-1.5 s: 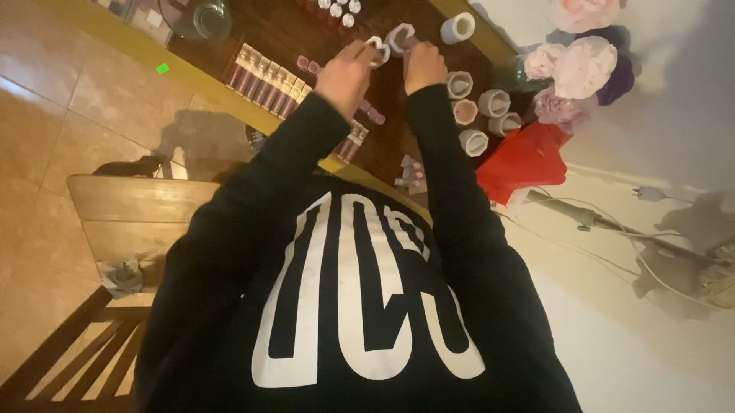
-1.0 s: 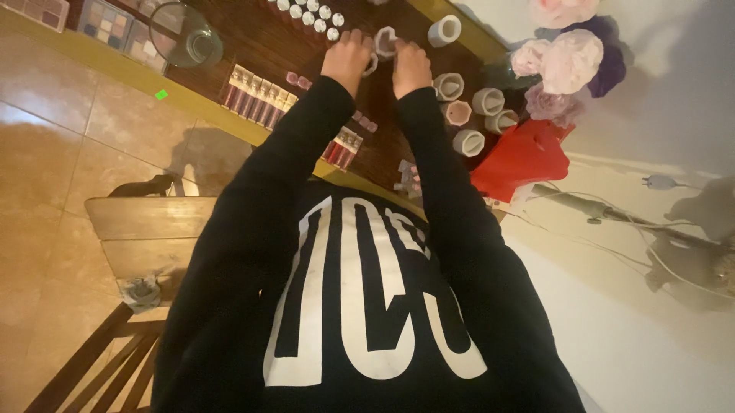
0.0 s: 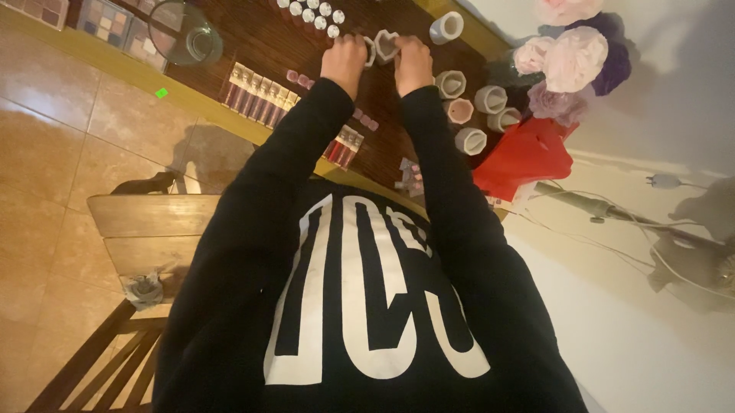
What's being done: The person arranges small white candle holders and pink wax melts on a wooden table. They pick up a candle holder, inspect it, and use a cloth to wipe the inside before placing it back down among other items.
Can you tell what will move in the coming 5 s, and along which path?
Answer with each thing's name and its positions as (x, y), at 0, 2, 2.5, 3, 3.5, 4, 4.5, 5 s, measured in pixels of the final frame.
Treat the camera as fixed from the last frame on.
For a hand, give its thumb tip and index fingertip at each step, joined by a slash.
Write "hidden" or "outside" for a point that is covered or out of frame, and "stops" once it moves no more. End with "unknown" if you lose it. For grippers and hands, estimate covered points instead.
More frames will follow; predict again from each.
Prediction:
white heart-shaped holder: (365, 52) (354, 93) (354, 93) (354, 93) (354, 93) (354, 93) (354, 93) (359, 74)
pinkish-white heart-shaped holder: (387, 46) (388, 60) stops
white heart-shaped holder: hidden (422, 90) (414, 82) (400, 84) (395, 86) stops
left hand: (347, 63)/(350, 44) outside (302, 192)/(316, 183) (327, 176)/(339, 169) (331, 167)/(348, 162) (334, 164)/(349, 160) (361, 127)/(356, 105) (372, 116)/(362, 78)
right hand: (399, 54)/(396, 38) (445, 106)/(434, 80) (417, 98)/(420, 71) (400, 104)/(407, 75) (396, 106)/(406, 77) (395, 102)/(409, 65) (394, 89)/(387, 62) (391, 86)/(387, 71)

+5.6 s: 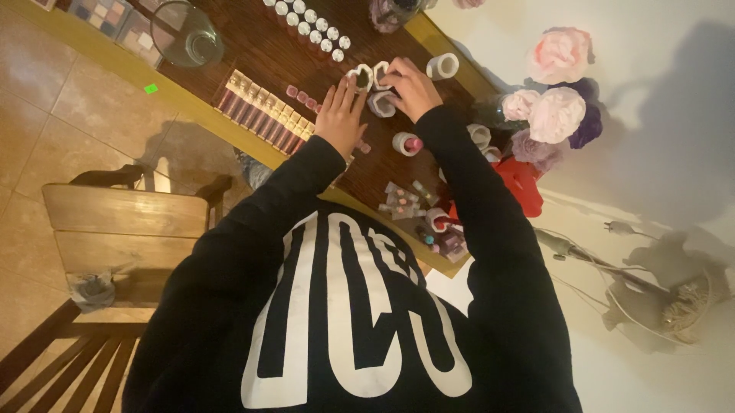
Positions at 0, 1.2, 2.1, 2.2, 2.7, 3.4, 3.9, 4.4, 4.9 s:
round white cup holder: (403, 143) (403, 143) (403, 143) (411, 134) (405, 135) (380, 155) (380, 155) (377, 159) (377, 159)
pink-capped lip gloss: (412, 145) (412, 145) (412, 145) (424, 133) (417, 133) (389, 160) (390, 161) (396, 159) (389, 161)
left hand: (365, 124)/(362, 86) (361, 121)/(362, 89) (384, 189)/(371, 203) (379, 188)/(367, 202) (374, 190)/(363, 202) (374, 187)/(363, 199) (372, 186)/(364, 195) stops
right hand: (390, 101)/(383, 84) (457, 67)/(457, 57) (416, 151)/(437, 116) (416, 145)/(433, 114) (409, 136)/(431, 124) (381, 167)/(397, 146) (384, 171)/(401, 141) (397, 161)/(405, 156) (417, 164)/(422, 161)

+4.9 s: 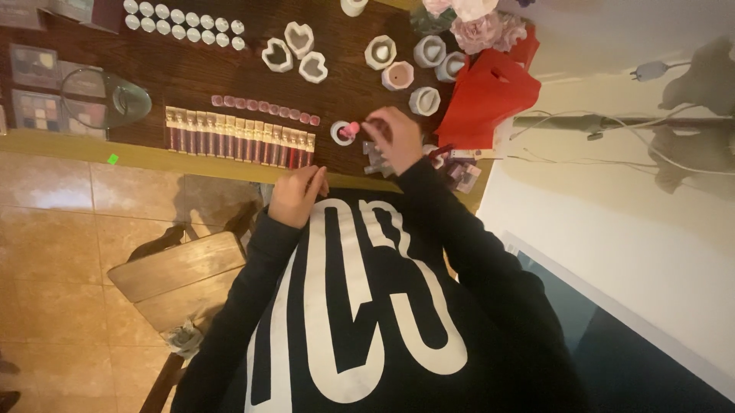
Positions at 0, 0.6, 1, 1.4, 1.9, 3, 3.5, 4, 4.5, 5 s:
pink octagonal holder: (397, 76) (394, 75) (371, 113) (343, 113) stops
white octagonal candle holder: (380, 52) (380, 52) (380, 52) (380, 52) (371, 62) (333, 82) stops
gray cleaning cloth: (184, 337) (184, 337) (184, 337) (184, 337) (184, 337) (184, 337) (184, 337) (184, 337) (184, 337) (189, 321)
left hand: (322, 170)/(322, 182) (320, 171)/(319, 184) (318, 171)/(315, 183) (319, 173)/(317, 185) (320, 177)/(318, 186) (313, 179)/(310, 183) (267, 188)/(272, 190) (200, 244)/(199, 238) (190, 322)/(188, 324) (183, 313)/(184, 314)
right hand: (366, 127)/(370, 119) (398, 95)/(400, 81) (371, 123)/(371, 119) (387, 85)/(390, 80) (364, 77)/(372, 42) (381, 63)/(369, 41) (402, 84)/(399, 80) (228, 197)/(234, 197) (206, 271)/(205, 268) (216, 272)/(212, 270)

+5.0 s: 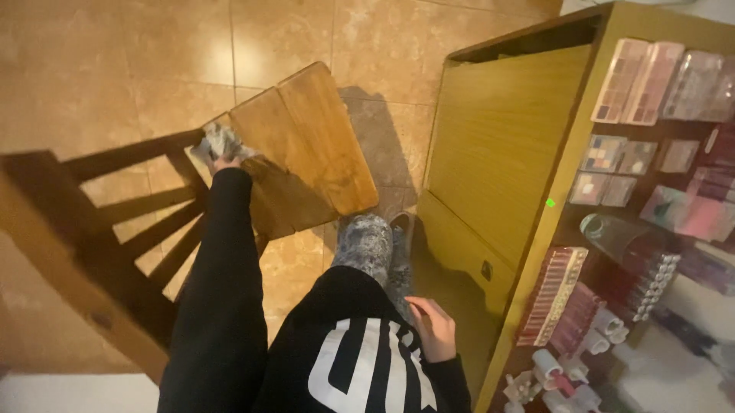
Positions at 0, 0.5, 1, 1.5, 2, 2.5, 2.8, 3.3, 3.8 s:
gray cleaning cloth: (223, 145) (366, 162) (535, 353) outside (680, 353) (690, 330) (692, 316) (657, 357) (596, 351)
left hand: (241, 147)/(235, 142) (339, 157)/(336, 159) (508, 371)/(535, 364) (580, 401)/(596, 401) (594, 402)/(610, 402) (599, 397)/(612, 397) (599, 398)/(613, 397) (600, 402)/(614, 402) (595, 404)/(608, 406)
right hand: (413, 307)/(410, 298) (424, 284)/(423, 268) (540, 340)/(537, 326) outside (670, 343)/(697, 343) (646, 319)/(675, 304) (649, 298)/(682, 290) (611, 342)/(647, 330) (568, 334)/(591, 329)

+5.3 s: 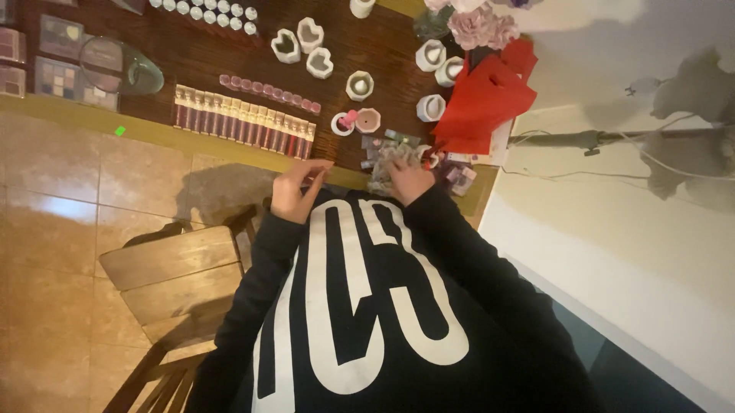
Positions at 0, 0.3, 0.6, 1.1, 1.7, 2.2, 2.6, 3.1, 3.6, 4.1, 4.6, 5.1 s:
left hand: (321, 172)/(327, 160) (320, 174)/(325, 160) (320, 177)/(322, 164) (312, 180)/(315, 167) stops
right hand: (390, 190)/(387, 161) (389, 137)/(396, 120) (353, 68)/(354, 55) (326, 70)/(319, 44) (324, 69)/(320, 48) (325, 64)/(320, 47) (324, 64)/(318, 44) (329, 67)/(336, 48) (327, 60)/(338, 56) (329, 59)/(341, 56) (330, 60)/(339, 50) (391, 55)/(395, 58)

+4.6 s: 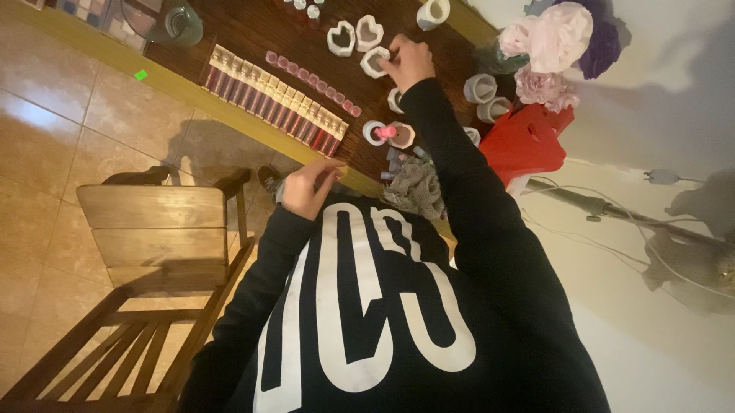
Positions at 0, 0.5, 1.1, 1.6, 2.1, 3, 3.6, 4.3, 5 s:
white octagonal candle holder: (480, 88) (480, 88) (480, 88) (477, 94) (476, 96) (420, 62) stops
white octagonal candle holder: (495, 109) (495, 109) (495, 109) hidden hidden hidden (488, 112) (444, 71) (435, 60)
right hand: (382, 58)/(393, 52) (447, 75)/(450, 78) (533, 107)/(520, 128) (471, 107)/(491, 91) (467, 106)/(489, 88) (444, 90)/(462, 68) (485, 124)/(501, 99) (440, 82)/(456, 62) (405, 124)/(396, 86)

